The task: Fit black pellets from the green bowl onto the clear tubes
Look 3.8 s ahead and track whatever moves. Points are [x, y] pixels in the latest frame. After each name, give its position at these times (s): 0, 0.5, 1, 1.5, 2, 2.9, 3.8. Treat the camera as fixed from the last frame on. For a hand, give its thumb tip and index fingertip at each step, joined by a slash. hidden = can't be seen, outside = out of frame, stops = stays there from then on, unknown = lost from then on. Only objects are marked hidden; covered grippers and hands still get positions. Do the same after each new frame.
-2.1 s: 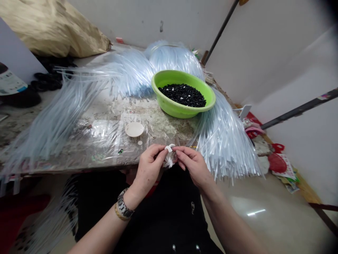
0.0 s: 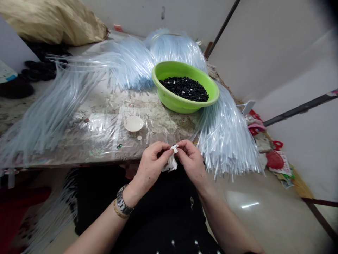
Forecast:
crumpled white tissue: [172, 159] [171, 161] [177, 142] [193, 117] stops
left hand: [172, 150]/[173, 154] [171, 148]/[170, 150] [170, 147]/[169, 147] [163, 157]/[165, 162] [96, 139]/[103, 141] unknown
right hand: [175, 149]/[175, 149] [176, 147]/[171, 146] [187, 143]/[180, 142] [199, 120]/[197, 120] [197, 117]/[196, 122] [188, 151]/[182, 149] [120, 140]/[113, 147]

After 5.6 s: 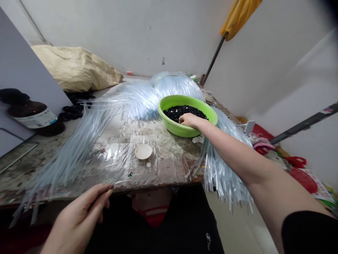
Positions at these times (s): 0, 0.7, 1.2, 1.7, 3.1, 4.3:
clear plastic tube: [108, 192] [133, 182] outside outside [85, 252] [82, 252]
small black pellet: hidden [185, 120] [154, 174] [153, 183] [151, 185] [144, 180]
left hand: [117, 194]/[117, 188] [137, 181]/[138, 181] [150, 183]/[151, 183] [153, 187]/[152, 192] [151, 186]/[150, 191] [143, 181]/[144, 186]
right hand: [182, 127]/[179, 126] [187, 119]/[184, 118] [156, 178]/[157, 177] [154, 185]/[156, 187] [155, 185]/[150, 188] [148, 181]/[145, 184]

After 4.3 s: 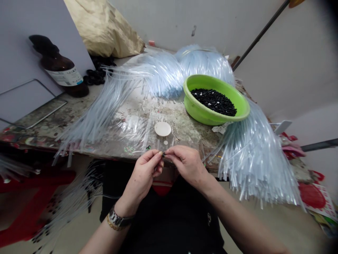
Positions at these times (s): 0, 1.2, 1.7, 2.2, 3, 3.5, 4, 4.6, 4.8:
small black pellet: [164, 153] [166, 142] [163, 150] [163, 151] [164, 151] [169, 133] [168, 127] [164, 124] [167, 130]
right hand: [168, 154]/[165, 157] [169, 141]/[166, 143] [165, 151]/[162, 154] [166, 152]/[164, 154] [166, 152]/[163, 154] [172, 133]/[170, 135] [171, 130]/[172, 131] [167, 122]/[167, 125] [169, 128]/[170, 131]

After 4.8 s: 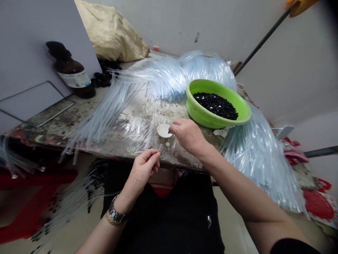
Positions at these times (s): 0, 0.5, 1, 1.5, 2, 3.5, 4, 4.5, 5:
clear plastic tube: [110, 194] [115, 192] [118, 191] [120, 190] [124, 190] [124, 192] [124, 191] [125, 191] [129, 188]
small black pellet: [169, 132] [174, 147] [174, 152] [176, 155] [175, 159] [179, 162] [180, 164] [180, 165] [182, 167]
left hand: [161, 154]/[161, 156] [165, 157]/[167, 158] [167, 158]/[169, 161] [169, 161]/[172, 160] [170, 162]/[174, 163] [176, 165]/[177, 170] [176, 165]/[177, 171] [178, 166]/[179, 174] [177, 168]/[181, 175]
right hand: [171, 129]/[172, 133] [177, 147]/[175, 150] [179, 151]/[176, 155] [181, 154]/[177, 158] [182, 156]/[178, 162] [186, 161]/[182, 163] [186, 163]/[182, 165] [187, 163]/[183, 167] [186, 167]/[185, 170]

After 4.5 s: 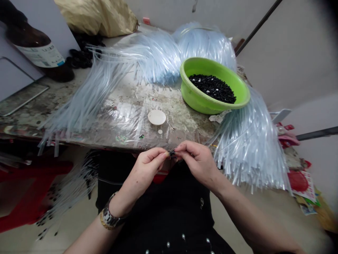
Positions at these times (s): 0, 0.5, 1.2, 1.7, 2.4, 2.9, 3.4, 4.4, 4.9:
clear plastic tube: [110, 183] [116, 179] [114, 180] [115, 181] [111, 181] [111, 182] [111, 183] [113, 184] [115, 183]
small black pellet: [172, 153] [174, 155] [173, 152] [173, 154] [169, 146] [172, 148] [173, 150] [173, 154] [173, 153]
right hand: [179, 150]/[175, 155] [178, 154]/[177, 157] [176, 150]/[176, 155] [177, 152]/[176, 157] [180, 145]/[177, 147] [180, 148]/[175, 146] [178, 148]/[174, 151] [177, 153]/[175, 157] [177, 155]/[175, 158]

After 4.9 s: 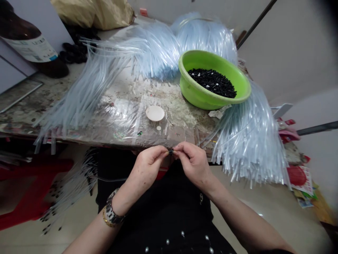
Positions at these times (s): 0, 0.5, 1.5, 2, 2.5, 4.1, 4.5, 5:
clear plastic tube: [112, 180] [113, 178] [113, 178] [115, 178] [158, 149] [256, 78] hidden hidden
small black pellet: [171, 150] [172, 148] [172, 151] [169, 149] [166, 109] hidden hidden hidden
left hand: [168, 153]/[171, 160] [167, 153]/[171, 156] [168, 154]/[172, 158] [167, 153]/[171, 158] [172, 128]/[166, 122] [167, 153]/[165, 151] [130, 131]/[132, 128] [77, 92]/[77, 94]
right hand: [175, 151]/[173, 154] [176, 148]/[173, 147] [176, 151]/[173, 152] [173, 151]/[171, 153] [150, 172]/[152, 171] [255, 81]/[255, 82] [259, 82]/[254, 80] [207, 149]/[199, 145]

